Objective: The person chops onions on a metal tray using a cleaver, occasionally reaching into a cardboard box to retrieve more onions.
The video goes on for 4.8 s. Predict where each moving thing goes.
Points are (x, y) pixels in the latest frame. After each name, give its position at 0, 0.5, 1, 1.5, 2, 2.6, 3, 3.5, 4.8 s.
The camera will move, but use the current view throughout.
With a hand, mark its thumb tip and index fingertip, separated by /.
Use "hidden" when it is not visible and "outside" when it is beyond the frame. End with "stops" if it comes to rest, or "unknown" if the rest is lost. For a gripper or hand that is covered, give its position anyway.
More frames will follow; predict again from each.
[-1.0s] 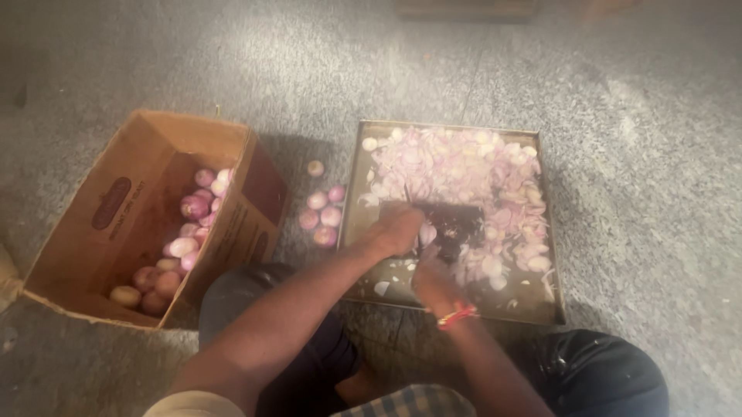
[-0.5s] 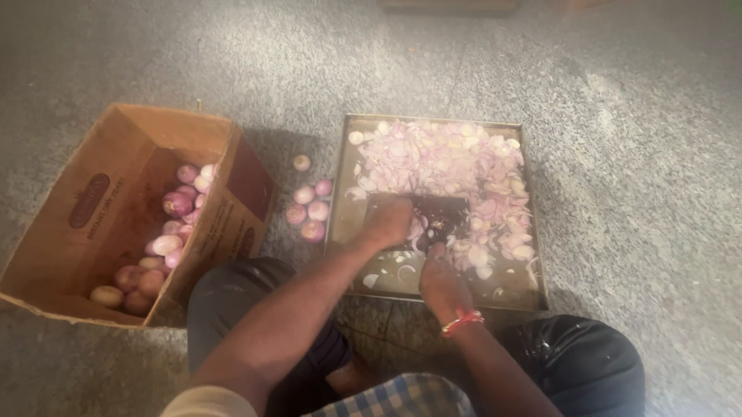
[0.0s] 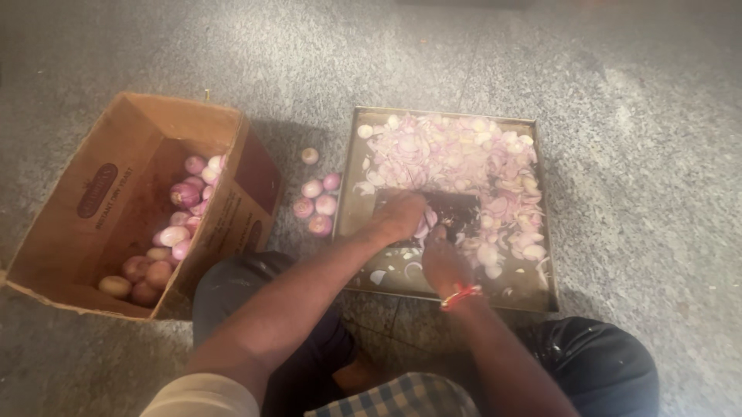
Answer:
dark-bladed cleaver knife: (427, 218) (426, 208) (427, 221) (431, 215) (426, 218) (426, 212) (428, 214) (429, 224) (445, 231)
peeled pink onion, sliced: (425, 220) (432, 219) (431, 222) (437, 217) (439, 215) (439, 218) (447, 219) (449, 220) (459, 217)
left hand: (428, 216)/(420, 216) (431, 216)/(423, 217) (427, 212)/(424, 213) (430, 213)/(432, 217) (425, 212)/(427, 210) (428, 214)/(427, 211) (426, 209)/(430, 207) (429, 209)/(432, 211) (408, 218)/(405, 178)
right hand: (435, 247)/(439, 240) (434, 244)/(440, 238) (434, 261)/(447, 232) (435, 263)/(449, 235) (431, 260)/(443, 240) (424, 262)/(439, 248) (436, 256)/(442, 244) (434, 259)/(441, 245) (457, 276)/(461, 251)

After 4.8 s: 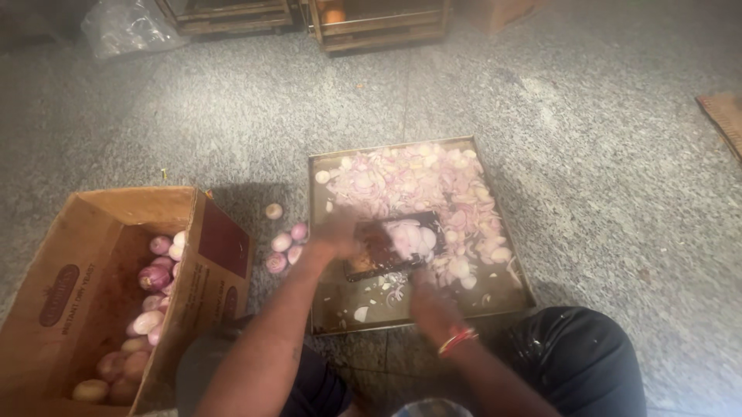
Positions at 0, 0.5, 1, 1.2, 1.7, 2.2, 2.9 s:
dark-bladed cleaver knife: (400, 255) (426, 250) (369, 269) (382, 272) (382, 267) (369, 260) (372, 253)
whole peeled pink onion: (281, 242) (281, 242) (312, 257) (325, 263) (358, 278) (364, 271) (372, 261)
left hand: (361, 250)/(352, 212) (373, 284)/(369, 223) (278, 231)/(261, 213) (290, 223)/(281, 215) (365, 273)/(365, 264) (368, 264)/(371, 264) (370, 261)/(374, 259)
right hand: (420, 296)/(420, 270) (437, 292)/(439, 280) (391, 327)/(400, 294) (399, 327)/(414, 291) (395, 318)/(403, 300) (388, 297)/(394, 286) (391, 294)/(395, 279)

